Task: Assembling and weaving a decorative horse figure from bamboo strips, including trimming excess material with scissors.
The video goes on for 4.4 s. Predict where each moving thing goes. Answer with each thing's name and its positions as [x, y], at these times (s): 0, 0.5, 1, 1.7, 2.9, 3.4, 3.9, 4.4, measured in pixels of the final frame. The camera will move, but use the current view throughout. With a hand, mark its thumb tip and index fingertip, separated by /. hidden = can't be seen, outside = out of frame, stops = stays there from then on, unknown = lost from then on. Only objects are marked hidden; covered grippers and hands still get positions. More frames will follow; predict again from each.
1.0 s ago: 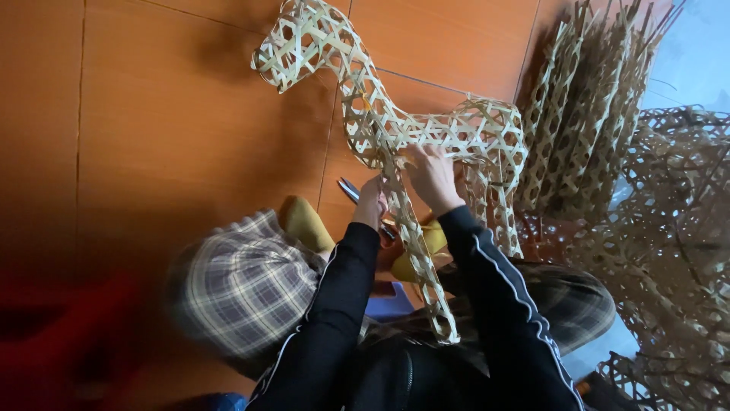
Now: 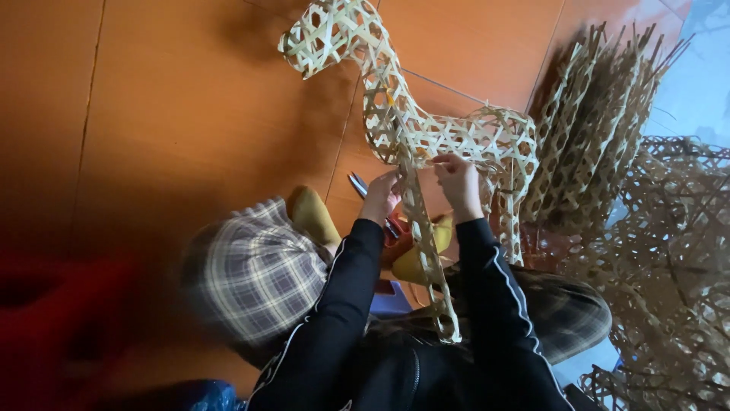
woven bamboo horse figure: [427, 136] [429, 134] [420, 130] [426, 117] [424, 116] [422, 115] [418, 117] [415, 118]
thin orange bamboo strip: [427, 163] [456, 147] [442, 152] [442, 194] [443, 188] [453, 190] [440, 188] [442, 187]
left hand: [399, 171]/[400, 170] [400, 178]/[401, 180] [383, 177]/[384, 176] [397, 152]/[373, 137] [385, 130]/[391, 123] [373, 135]/[376, 132] [373, 131]/[374, 134] [364, 125]/[361, 123]
right hand: [435, 168]/[433, 161] [420, 186]/[420, 191] [399, 188]/[398, 187] [408, 152]/[409, 155] [401, 144]/[404, 150] [415, 146]/[418, 148] [408, 148]/[408, 148] [402, 148]/[401, 147]

